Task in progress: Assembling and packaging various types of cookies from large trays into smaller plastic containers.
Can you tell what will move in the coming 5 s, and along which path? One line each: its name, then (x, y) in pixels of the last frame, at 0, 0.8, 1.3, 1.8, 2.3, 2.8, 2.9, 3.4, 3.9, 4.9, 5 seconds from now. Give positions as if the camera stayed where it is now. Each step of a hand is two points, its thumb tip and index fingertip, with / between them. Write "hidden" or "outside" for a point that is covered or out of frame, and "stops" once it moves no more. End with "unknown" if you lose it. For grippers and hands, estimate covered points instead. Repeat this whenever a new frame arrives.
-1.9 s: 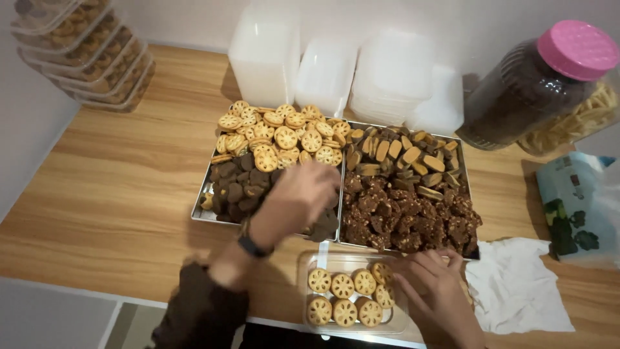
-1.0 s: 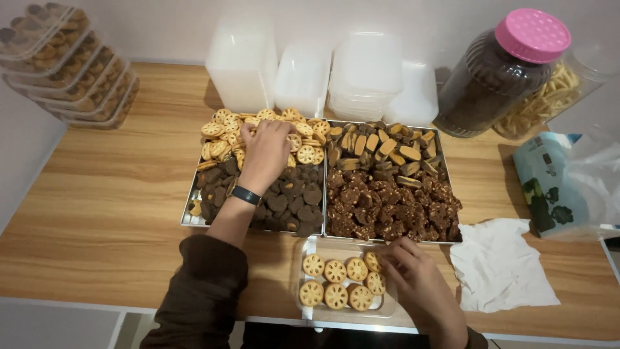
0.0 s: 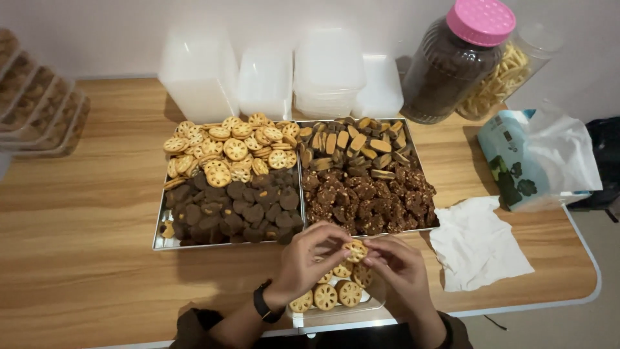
round flower-pattern sandwich cookie: (356, 251) (348, 254) (341, 266) (342, 265) (341, 265) (343, 262) (342, 262) (341, 258) stops
left hand: (350, 252)/(351, 242) (342, 252)/(346, 244) (339, 262)/(339, 262) (338, 280)/(339, 265) (334, 262)/(340, 263) (340, 263)/(341, 262) (340, 261)/(341, 262) (336, 263)/(338, 260) (250, 193)/(249, 171) (178, 152)/(183, 131) (181, 152)/(185, 128)
right hand: (366, 262)/(365, 242) (368, 258)/(368, 245) (375, 250)/(372, 242) (373, 251)/(369, 243) (370, 249)/(366, 240) (364, 249)/(360, 241) (363, 248)/(360, 242) (363, 248)/(360, 241) (367, 250)/(365, 241) stops

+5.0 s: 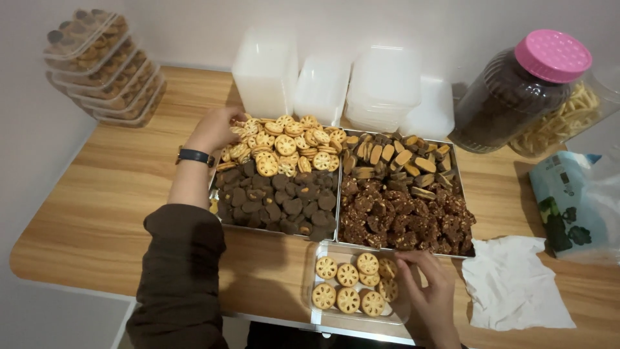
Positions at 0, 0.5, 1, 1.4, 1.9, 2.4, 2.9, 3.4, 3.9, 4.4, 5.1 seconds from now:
round flower-pattern sandwich cookie: (238, 128) (242, 131) (246, 129) (347, 190) (389, 272) (394, 273) (394, 277) (389, 276) (390, 275) (384, 270) (350, 273)
left hand: (240, 140)/(247, 119) (238, 142)/(247, 125) (246, 141)/(252, 123) (346, 210)/(356, 186) (390, 279)/(401, 260) (391, 281)/(397, 256) (395, 291)/(394, 260) (396, 291)/(394, 262) (394, 289)/(391, 263) (390, 283)/(389, 258) (351, 282)/(363, 264)
right hand: (400, 265)/(398, 257) (401, 266)/(399, 256) (400, 265)/(398, 256) (406, 273)/(410, 257) (387, 287)/(402, 263) (395, 294)/(412, 264) (394, 294)/(405, 265) (388, 293)/(399, 267) (388, 294)/(398, 267) (383, 291)/(396, 263) (404, 273)/(412, 254)

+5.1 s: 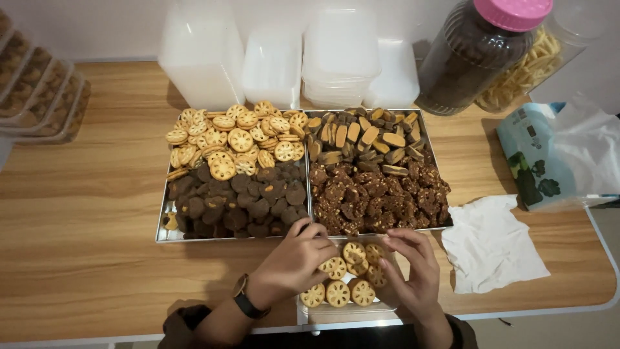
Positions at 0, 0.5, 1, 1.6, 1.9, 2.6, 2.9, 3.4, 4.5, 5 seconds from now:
round flower-pattern sandwich cookie: (329, 265) (328, 261) (330, 255) (332, 253) stops
left hand: (330, 276)/(341, 254) (329, 275)/(341, 250) (329, 264)/(331, 259) (324, 260)/(327, 256) (325, 255)/(323, 261) (324, 256)/(326, 256) (327, 264)/(331, 256) (202, 166)/(205, 150) (180, 154)/(186, 144) (309, 275)/(302, 267)
right hand: (383, 259)/(388, 239) (377, 259)/(378, 241) (376, 259)/(375, 244) (382, 253)/(379, 244) (383, 251)/(379, 241) (375, 249)/(372, 239) stops

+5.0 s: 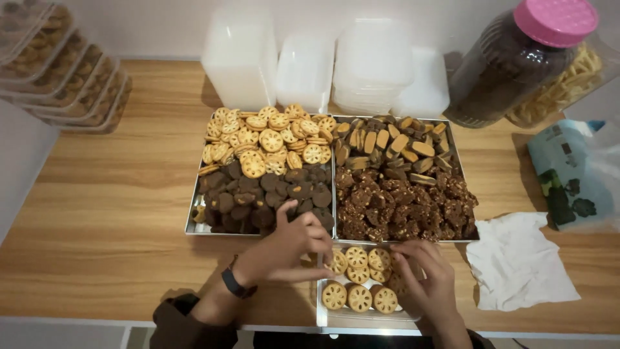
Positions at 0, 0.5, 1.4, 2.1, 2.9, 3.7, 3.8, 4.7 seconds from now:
round flower-pattern sandwich cookie: (356, 257) (356, 257) (356, 257) (356, 257) (356, 255) (355, 265) (353, 268) (374, 264)
left hand: (335, 277)/(326, 270) (343, 290)/(321, 276) (339, 282)/(338, 262) (337, 282)/(340, 256) (337, 270)/(342, 252) (347, 292)/(359, 255) (350, 292)/(366, 255) (357, 280)/(362, 252)
right hand: (396, 257)/(392, 249) (396, 257)/(391, 250) (375, 274)/(370, 259) (372, 273)/(367, 255) (366, 279)/(357, 262) (363, 286)/(354, 274) (364, 286)/(353, 275) (372, 291)/(371, 261)

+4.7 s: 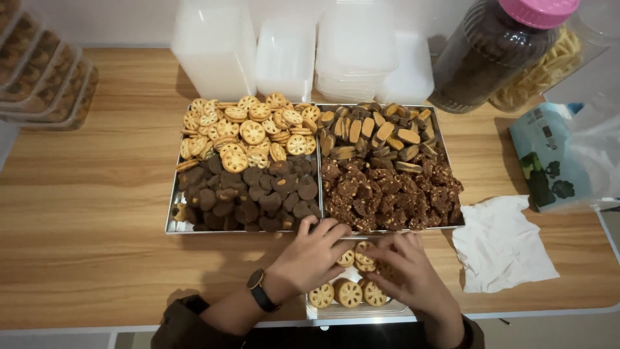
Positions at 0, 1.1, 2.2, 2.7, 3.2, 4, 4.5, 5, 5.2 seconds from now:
round flower-pattern sandwich cookie: (364, 254) (379, 251) (382, 248) (384, 267) (384, 267) (385, 264) stops
left hand: (347, 270)/(352, 242) (368, 259)/(370, 251) (368, 259)/(365, 252) (366, 262)/(366, 251) (363, 263)/(367, 250) (367, 258)/(370, 251) (365, 264)/(369, 247) (351, 267)/(351, 254) (352, 269)/(354, 253)
right hand: (363, 281)/(361, 251) (378, 267)/(388, 247) (383, 263)/(387, 256) (397, 264)/(397, 261) (395, 291)/(387, 270) (395, 286)/(388, 265) (401, 288)/(388, 256) (402, 284)/(403, 266) (399, 285)/(402, 264)

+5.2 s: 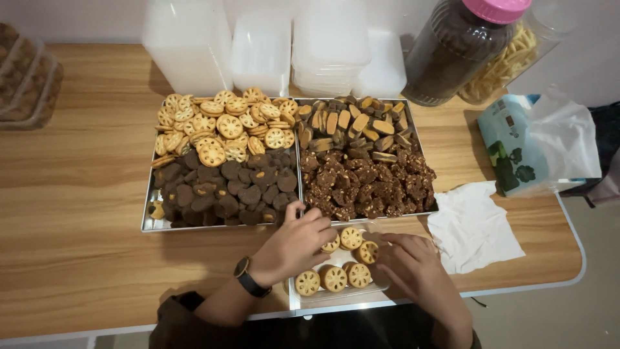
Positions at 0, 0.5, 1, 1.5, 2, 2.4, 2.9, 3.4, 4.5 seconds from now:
round flower-pattern sandwich cookie: hidden hidden hidden (228, 97) (287, 133) (325, 252) (323, 257) (322, 259) (326, 262)
left hand: (333, 257)/(334, 241) (328, 249)/(335, 238) (281, 177)/(283, 165) (244, 111)/(235, 98) (288, 147)/(294, 127) (308, 250)/(326, 253) (317, 247)/(328, 254) (318, 251)/(320, 259) (326, 260)/(333, 260)
right hand: (379, 269)/(381, 249) (385, 262)/(388, 246) (412, 242)/(414, 230) (401, 245)/(402, 236) (400, 246)/(401, 236) (397, 247)/(399, 237) (394, 245)/(396, 236) (395, 246)/(394, 239) (395, 245)/(393, 240)

